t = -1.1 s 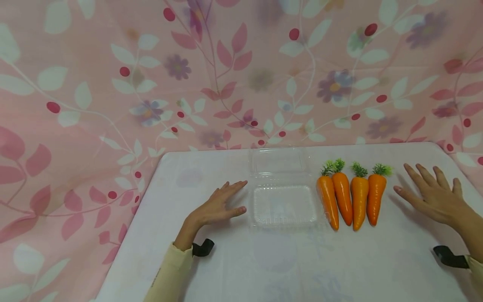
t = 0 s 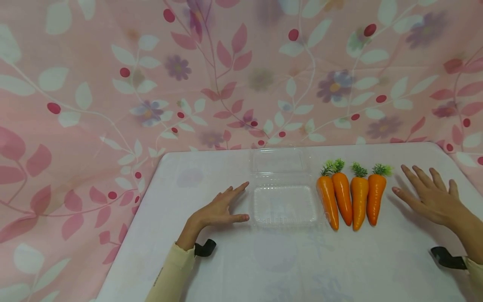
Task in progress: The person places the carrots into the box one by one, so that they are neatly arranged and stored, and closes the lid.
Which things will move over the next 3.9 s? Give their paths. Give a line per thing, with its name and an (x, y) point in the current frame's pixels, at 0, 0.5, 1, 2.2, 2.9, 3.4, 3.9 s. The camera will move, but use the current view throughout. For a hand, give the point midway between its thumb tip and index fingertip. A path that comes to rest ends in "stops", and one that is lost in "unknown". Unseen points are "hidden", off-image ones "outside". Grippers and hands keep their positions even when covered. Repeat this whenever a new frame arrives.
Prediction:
right hand: (400, 179) (399, 179) (395, 178) (384, 189) (382, 194) (385, 194) (387, 195)

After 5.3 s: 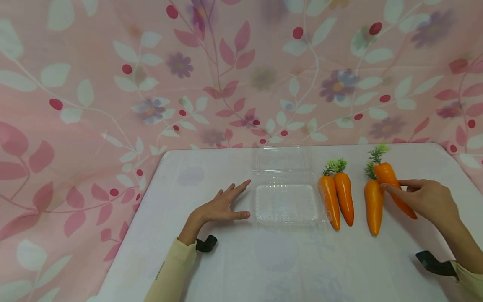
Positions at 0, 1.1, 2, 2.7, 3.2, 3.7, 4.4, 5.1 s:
orange toy carrot: (392, 187) (371, 183) (348, 182) (329, 182) (316, 184) (308, 185) (297, 191) (290, 200)
right hand: (397, 189) (374, 186) (350, 185) (330, 186) (316, 187) (307, 188) (295, 195) (287, 206)

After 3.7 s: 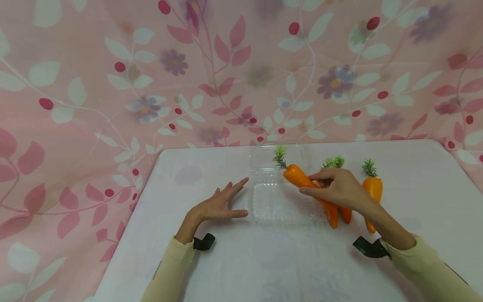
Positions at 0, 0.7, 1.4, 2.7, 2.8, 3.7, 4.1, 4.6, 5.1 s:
orange toy carrot: (305, 184) (294, 189) (287, 199) (286, 211) stops
right hand: (304, 186) (292, 193) (284, 205) (282, 215) (282, 215) (284, 211) (283, 213) (288, 206) (300, 197)

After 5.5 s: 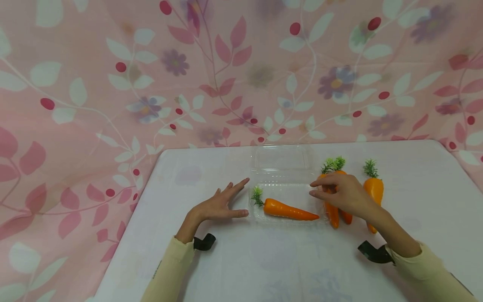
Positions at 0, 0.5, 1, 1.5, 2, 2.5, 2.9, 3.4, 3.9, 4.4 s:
right hand: (311, 193) (320, 190) (336, 190) (348, 191) (358, 192) (368, 192) (375, 194) (381, 194) stops

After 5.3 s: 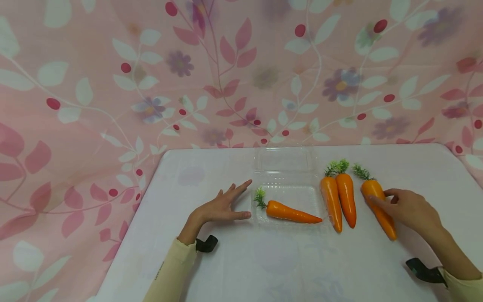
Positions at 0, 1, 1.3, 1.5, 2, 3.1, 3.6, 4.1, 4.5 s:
yellow-orange toy carrot: (379, 206) (388, 199) (387, 194) (385, 193) (380, 188) (357, 184) (343, 182) (332, 179) (323, 180)
right hand: (382, 200) (386, 193) (385, 189) (384, 188) (379, 183) (355, 178) (341, 176) (330, 174) (318, 174)

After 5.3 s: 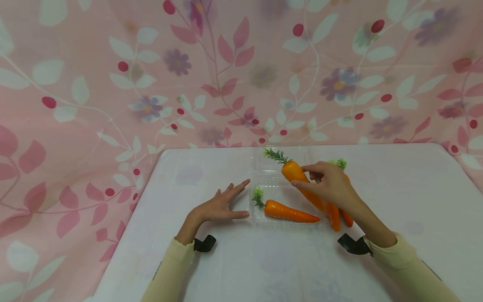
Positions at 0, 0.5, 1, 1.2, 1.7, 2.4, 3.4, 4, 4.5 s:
yellow-orange toy carrot: (302, 184) (298, 191) (294, 195) (293, 196) (290, 201) stops
right hand: (296, 180) (290, 188) (287, 194) (285, 195) (281, 199) (281, 202) (284, 201) (286, 200) (291, 196)

